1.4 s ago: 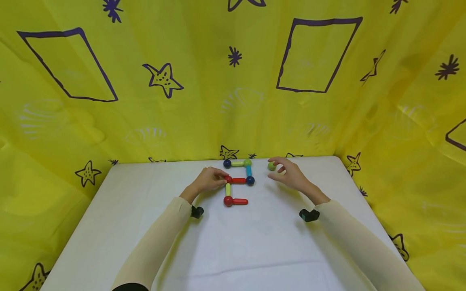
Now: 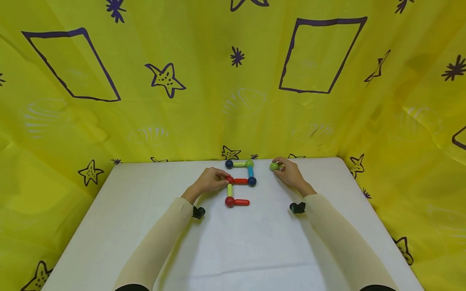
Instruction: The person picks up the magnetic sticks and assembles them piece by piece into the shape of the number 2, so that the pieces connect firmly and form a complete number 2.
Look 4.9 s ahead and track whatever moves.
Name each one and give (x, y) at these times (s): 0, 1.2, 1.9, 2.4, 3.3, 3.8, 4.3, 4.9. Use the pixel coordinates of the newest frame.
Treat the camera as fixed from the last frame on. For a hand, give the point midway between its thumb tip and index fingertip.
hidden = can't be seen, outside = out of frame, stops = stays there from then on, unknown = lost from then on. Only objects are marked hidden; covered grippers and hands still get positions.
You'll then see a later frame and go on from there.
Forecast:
light green magnetic ball: (274, 167) (273, 176) (265, 187) (258, 197) stops
right hand: (277, 167) (276, 178) (268, 189) (261, 198) (259, 201) stops

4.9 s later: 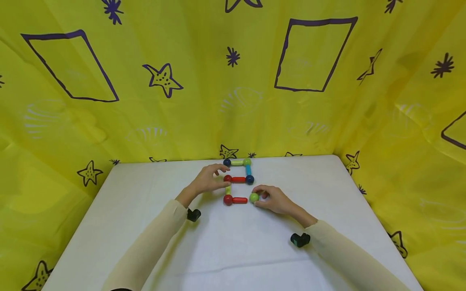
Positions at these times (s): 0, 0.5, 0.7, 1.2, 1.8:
left hand: (233, 177) (244, 193) (247, 199) stops

